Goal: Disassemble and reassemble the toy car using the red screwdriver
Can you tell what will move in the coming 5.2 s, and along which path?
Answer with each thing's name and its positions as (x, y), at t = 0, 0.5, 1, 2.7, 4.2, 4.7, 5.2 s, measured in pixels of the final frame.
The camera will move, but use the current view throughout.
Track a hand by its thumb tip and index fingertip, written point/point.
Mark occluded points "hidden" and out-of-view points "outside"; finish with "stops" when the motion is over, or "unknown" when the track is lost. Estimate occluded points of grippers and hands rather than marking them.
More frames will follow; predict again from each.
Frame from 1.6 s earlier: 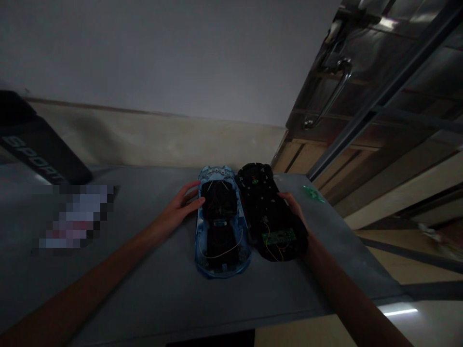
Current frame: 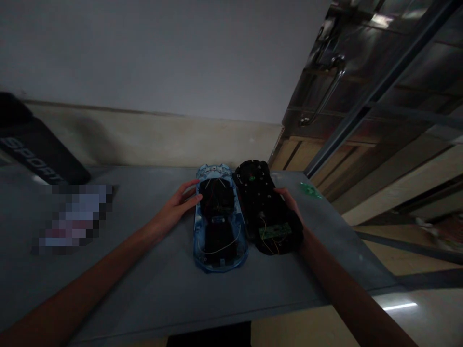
right hand: (268, 190)/(260, 194) (269, 190)/(261, 194) (276, 186)/(263, 188) (273, 181)/(254, 188) stops

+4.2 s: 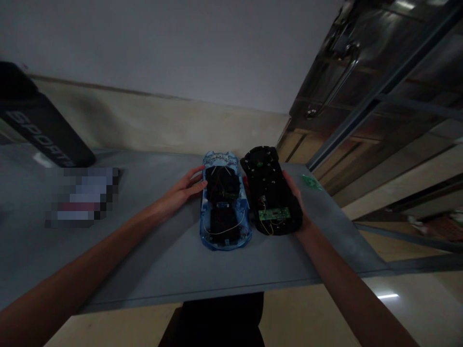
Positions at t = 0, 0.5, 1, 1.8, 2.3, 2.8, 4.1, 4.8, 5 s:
black toy car chassis: (270, 190) (270, 190) (270, 189) (269, 190) (272, 190) (271, 190) (271, 193) (264, 187) (233, 195)
right hand: (279, 169)/(256, 175) (278, 169)/(257, 176) (279, 168)/(254, 175) (277, 168)/(254, 176) (278, 168)/(256, 177) (277, 169)/(256, 176) (276, 172)/(262, 182) (252, 153)/(247, 153) (213, 168)/(221, 156)

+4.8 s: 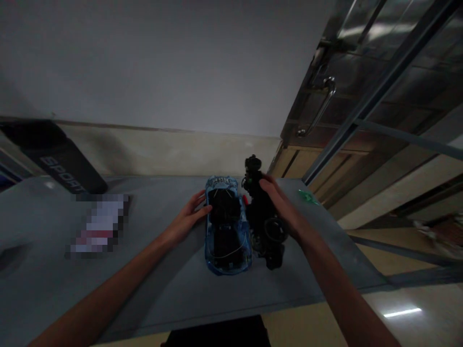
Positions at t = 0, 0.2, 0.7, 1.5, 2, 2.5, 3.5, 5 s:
black toy car chassis: (262, 212) (235, 220) (228, 226) stops
right hand: (250, 180)/(246, 176) (216, 194)/(222, 181) (208, 204)/(221, 188) (235, 189)/(232, 181) (241, 198)/(244, 199) (237, 200)/(243, 206) (249, 216)/(247, 219) (240, 208)/(245, 213)

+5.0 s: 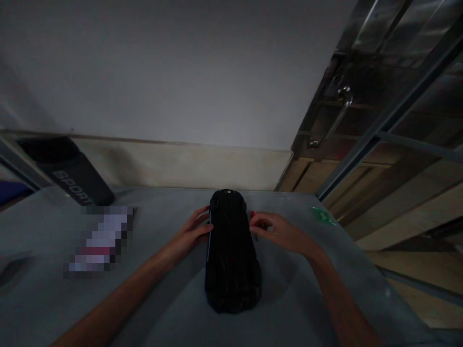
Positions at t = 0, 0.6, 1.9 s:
right hand: (247, 229)/(252, 233) (243, 231)/(252, 230) (264, 219)/(264, 224)

